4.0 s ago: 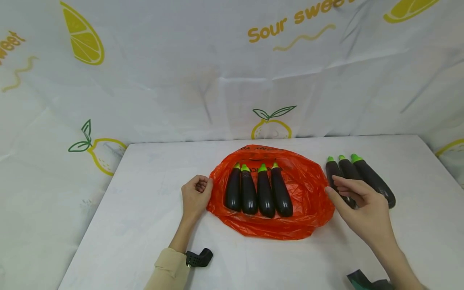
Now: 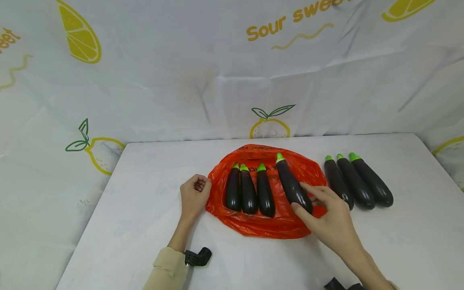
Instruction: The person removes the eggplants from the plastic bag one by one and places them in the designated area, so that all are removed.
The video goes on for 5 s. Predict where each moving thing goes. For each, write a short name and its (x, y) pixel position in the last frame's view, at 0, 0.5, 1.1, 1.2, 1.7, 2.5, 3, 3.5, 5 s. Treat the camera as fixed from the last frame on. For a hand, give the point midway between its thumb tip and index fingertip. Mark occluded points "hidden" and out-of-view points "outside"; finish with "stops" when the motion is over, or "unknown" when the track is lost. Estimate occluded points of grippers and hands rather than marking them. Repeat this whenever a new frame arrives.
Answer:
dark purple eggplant with green stem: (294, 186) (301, 182) (315, 180) (319, 179) (340, 174) (371, 169) (390, 169) (398, 174) (387, 174)
right hand: (302, 196) (311, 194) (326, 191) (330, 190) (353, 184) (387, 179) (409, 177) (421, 182) (409, 184)

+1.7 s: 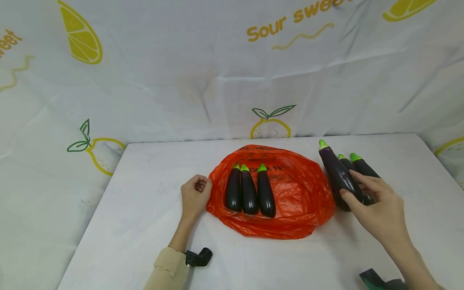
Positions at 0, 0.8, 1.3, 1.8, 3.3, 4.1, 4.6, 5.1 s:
dark purple eggplant with green stem: (340, 175) (372, 170) (390, 170) (399, 175) (388, 175) stops
right hand: (354, 185) (388, 179) (411, 177) (422, 183) (410, 184) (414, 183) (412, 179) (397, 174)

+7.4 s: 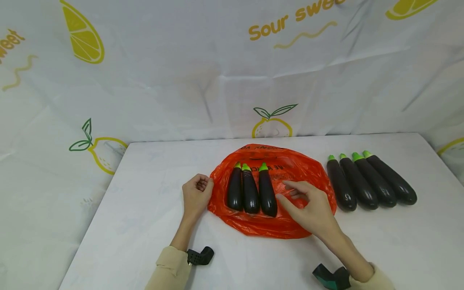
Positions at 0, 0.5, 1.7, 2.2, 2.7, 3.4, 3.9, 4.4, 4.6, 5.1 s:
dark purple eggplant with green stem: (267, 191) (267, 191) (269, 190) (273, 189) (275, 190) (283, 188) (295, 184) (304, 182) (309, 180) (323, 175)
right hand: (286, 192) (280, 195) (278, 198) (281, 199) (284, 199) (293, 198) (307, 196) (318, 195) (323, 193) (336, 191)

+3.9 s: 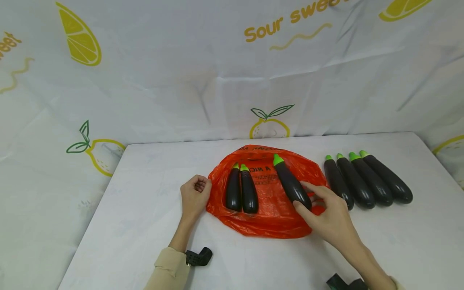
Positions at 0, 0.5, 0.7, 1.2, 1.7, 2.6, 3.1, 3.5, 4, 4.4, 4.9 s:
dark purple eggplant with green stem: (292, 184) (301, 182) (306, 180) (320, 175) (342, 168) (380, 164) (404, 164) (413, 167) (409, 172) (405, 173) (403, 173)
right hand: (304, 196) (315, 194) (320, 192) (333, 190) (357, 183) (396, 174) (427, 172) (435, 175) (433, 179) (431, 181) (430, 184)

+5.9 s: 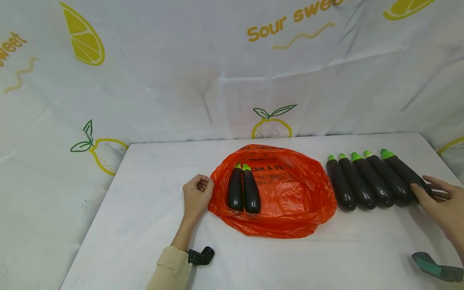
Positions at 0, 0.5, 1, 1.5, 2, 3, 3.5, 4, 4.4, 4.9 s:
right hand: (433, 182) (442, 180) (429, 173) (396, 171) (363, 173) (321, 179) (300, 184) (274, 190) (266, 193) (260, 196)

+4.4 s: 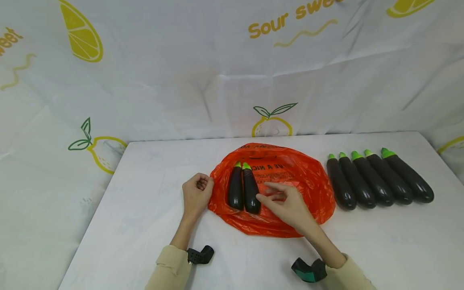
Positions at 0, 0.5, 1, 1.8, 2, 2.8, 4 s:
dark purple eggplant with green stem: (251, 190) (251, 190) (251, 190) (268, 188) (268, 190) (271, 189) (302, 202)
right hand: (266, 193) (260, 195) (260, 195) (277, 195) (278, 193) (280, 196) (311, 210)

